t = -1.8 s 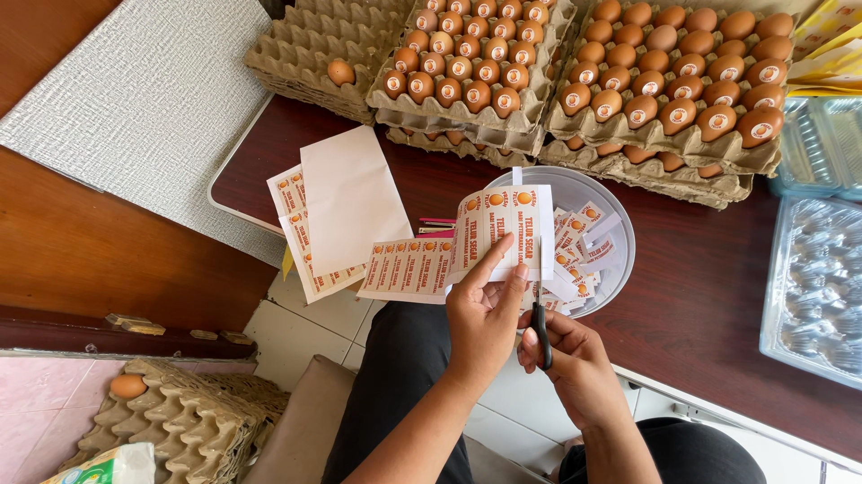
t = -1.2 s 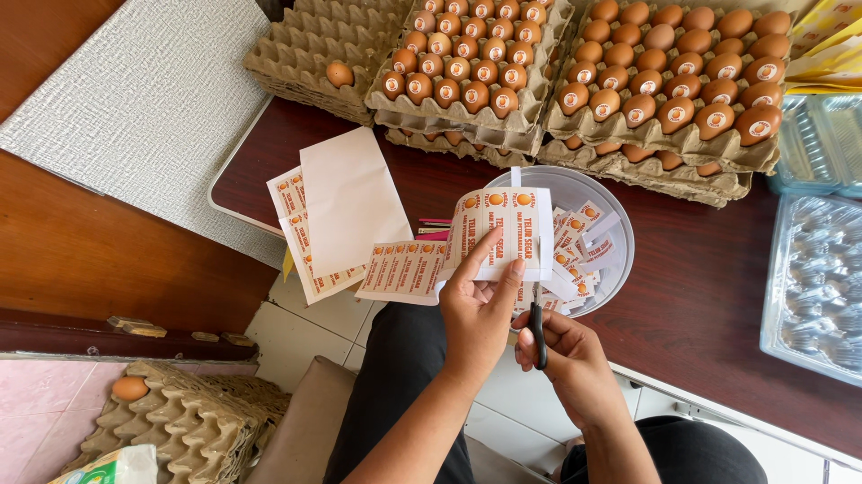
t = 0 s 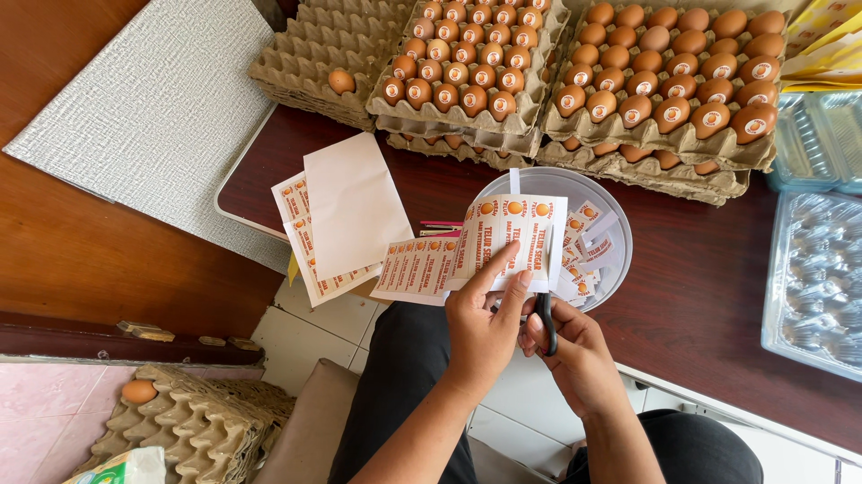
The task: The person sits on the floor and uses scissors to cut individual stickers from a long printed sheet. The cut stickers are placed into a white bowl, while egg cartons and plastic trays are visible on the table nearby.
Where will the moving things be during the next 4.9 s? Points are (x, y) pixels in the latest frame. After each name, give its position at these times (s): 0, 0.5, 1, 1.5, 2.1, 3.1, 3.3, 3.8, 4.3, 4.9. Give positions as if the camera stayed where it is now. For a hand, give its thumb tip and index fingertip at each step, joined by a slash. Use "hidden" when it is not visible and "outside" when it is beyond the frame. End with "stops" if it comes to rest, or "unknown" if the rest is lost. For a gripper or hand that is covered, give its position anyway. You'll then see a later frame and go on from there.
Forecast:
black-handled scissors: (544, 301) (543, 300) (544, 300) (544, 301) (543, 304) (549, 306) (548, 306) (555, 311) (554, 310) (561, 309)
left hand: (526, 276)/(519, 248) (525, 277)/(516, 246) (526, 277)/(518, 248) (524, 279)/(516, 248) (526, 282)/(517, 252) (530, 287)/(521, 256) (529, 287)/(522, 256) (530, 290)/(525, 262) stops

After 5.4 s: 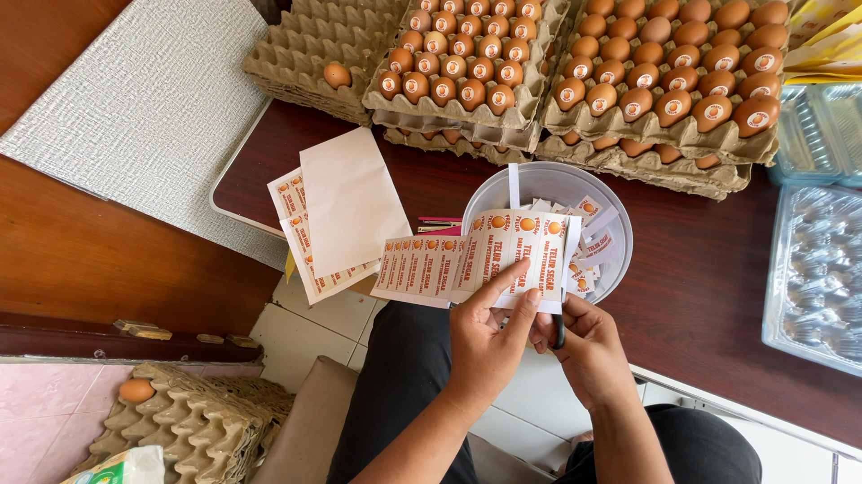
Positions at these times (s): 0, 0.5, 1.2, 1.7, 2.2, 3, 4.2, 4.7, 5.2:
long printed sticker strip: (485, 257) (484, 261) (485, 264) (482, 262) (485, 260) (462, 245) (523, 296) (442, 238) (527, 57)
black-handled scissors: (560, 305) (563, 306) (564, 308) (560, 296) (581, 290) (658, 283) (719, 267) (709, 266) (680, 267)
left hand: (533, 293)/(532, 264) (532, 295)/(531, 268) (532, 299)/(531, 273) (524, 293)/(521, 266) (519, 288)/(529, 266) (380, 247)/(376, 225) (387, 369)/(401, 343) (411, 293)/(409, 264) (526, 119)/(516, 58)
right hand: (539, 318)/(532, 313) (538, 324)/(534, 310) (537, 326)/(534, 310) (538, 322)/(532, 303) (550, 312)/(556, 287) (626, 308)/(634, 287) (672, 272)/(693, 263) (665, 271)/(681, 266) (646, 284)/(653, 271)

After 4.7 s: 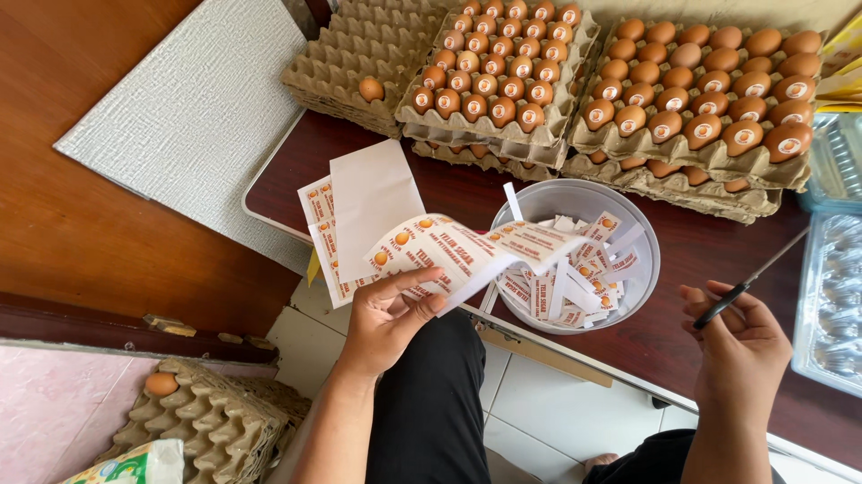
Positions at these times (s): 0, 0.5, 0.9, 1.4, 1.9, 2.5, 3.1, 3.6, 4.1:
long printed sticker strip: (474, 250) (574, 83) (524, 175) (534, 201) (531, 201) (536, 199) (541, 203) stops
black-handled scissors: (739, 289) (709, 289) (654, 309) (562, 345) (560, 350) (566, 340) (567, 338) stops
left hand: (442, 302)/(441, 274) (570, 140)/(564, 84) (540, 280)/(525, 242) (551, 270)/(539, 242) (551, 278)/(545, 256) (559, 294)/(555, 261) (562, 296)/(558, 263) (568, 306)/(565, 272) (568, 305)/(565, 272)
right hand: (694, 293)/(710, 288) (674, 304)/(680, 292) (622, 333)/(624, 319) (540, 368)/(539, 363) (541, 369)/(533, 361) (546, 362)/(536, 348) (551, 358)/(543, 352) stops

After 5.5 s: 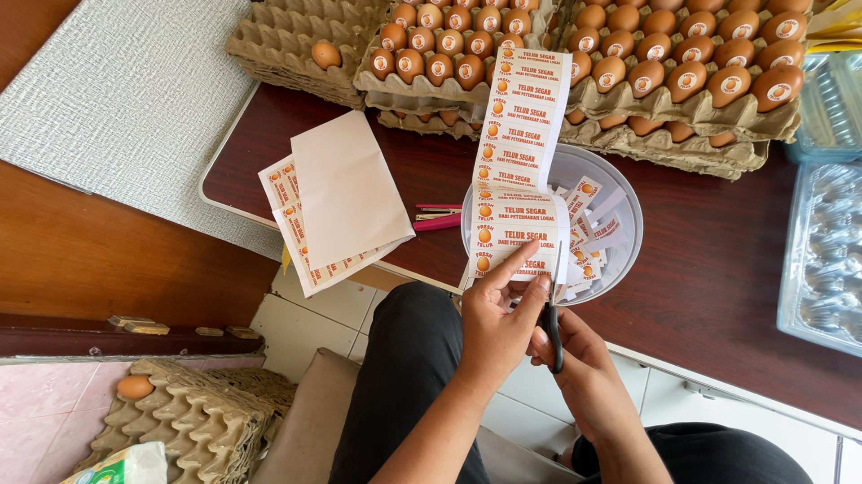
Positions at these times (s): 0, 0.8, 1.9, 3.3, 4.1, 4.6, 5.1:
long printed sticker strip: (516, 175) (511, 176) (508, 177) (499, 178) (510, 182) (507, 184) (501, 190)
left hand: (544, 280)/(540, 242) (543, 278)/(535, 240) (526, 266)/(525, 238) (517, 261)/(517, 216) (533, 276)/(532, 228) (532, 278)/(530, 227) (518, 253)/(521, 223)

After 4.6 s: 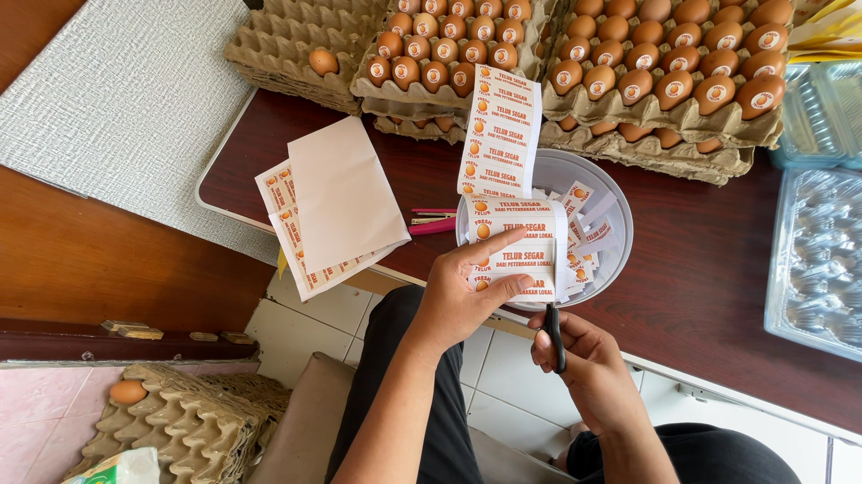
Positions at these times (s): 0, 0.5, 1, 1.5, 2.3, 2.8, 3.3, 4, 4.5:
left hand: (527, 281)/(524, 232) (513, 257)/(515, 227) (509, 261)/(514, 219) (515, 273)/(520, 227) (513, 274)/(519, 228) (510, 262)/(512, 225) (509, 258)/(515, 215) (512, 263)/(522, 215) (514, 263)/(526, 213)

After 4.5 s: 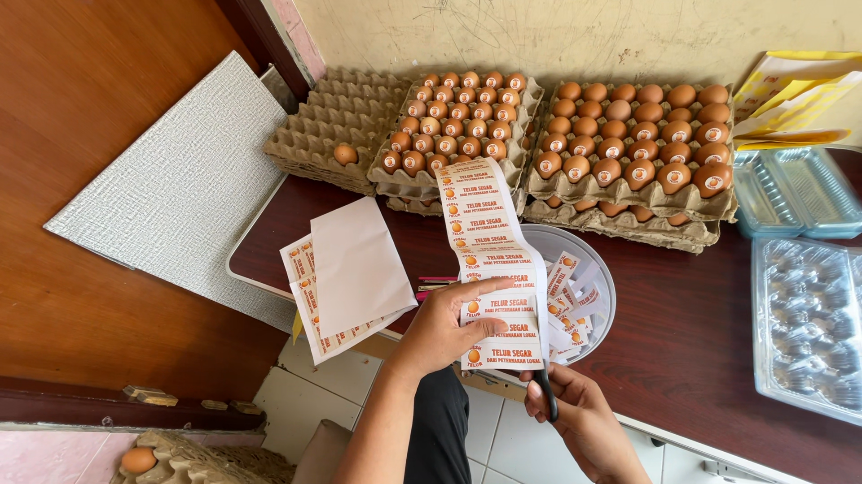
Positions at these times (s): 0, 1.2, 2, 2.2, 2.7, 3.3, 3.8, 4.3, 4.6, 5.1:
long printed sticker strip: (492, 262) (496, 266) (501, 268) (502, 267) (500, 273) stops
black-handled scissors: (543, 376) (543, 381) (554, 382) (556, 381) (552, 381) (553, 392) (557, 390) (556, 378) (548, 369) (558, 403)
left hand: (505, 325)/(513, 280) (508, 330)/(514, 280) (514, 338)/(521, 284) (517, 340)/(522, 281) (515, 341)/(518, 282) (517, 344)/(518, 285) (517, 347)/(521, 286) (516, 349)/(519, 287) (513, 325)/(514, 285) (512, 323)/(512, 280)
right hand: (529, 389)/(521, 384) (524, 386)/(516, 364) (534, 385)/(528, 374) (535, 385)/(530, 378) (532, 392)/(527, 378) (532, 391)/(521, 369) (536, 394)/(525, 373) (537, 400)/(526, 379) (534, 402)/(526, 388) (544, 401)/(541, 343)

